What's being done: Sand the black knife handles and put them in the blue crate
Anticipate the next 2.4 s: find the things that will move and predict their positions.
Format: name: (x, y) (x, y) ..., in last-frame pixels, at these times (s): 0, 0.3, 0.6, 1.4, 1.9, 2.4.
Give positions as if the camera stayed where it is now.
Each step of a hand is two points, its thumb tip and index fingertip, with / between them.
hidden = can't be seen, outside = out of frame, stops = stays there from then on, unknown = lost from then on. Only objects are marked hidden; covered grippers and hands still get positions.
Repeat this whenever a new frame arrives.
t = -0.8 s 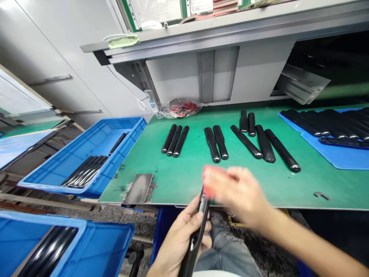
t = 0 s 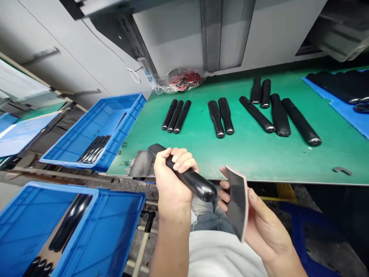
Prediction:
black knife handle: (183, 172) (183, 171) (187, 174) (183, 184) (187, 185) (183, 191)
gray and red sanding pad: (236, 202) (251, 212) (253, 244) (247, 197) (254, 220) (244, 169)
left hand: (173, 150)/(171, 159) (170, 151)/(168, 159) (172, 152)/(171, 160) (174, 154)/(169, 166) (178, 154)/(172, 166) (174, 148)/(171, 155)
right hand: (247, 187)/(228, 170) (266, 224)/(249, 172) (250, 231)/(265, 215) (269, 181)/(238, 162) (256, 222)/(242, 205) (240, 172)/(236, 166)

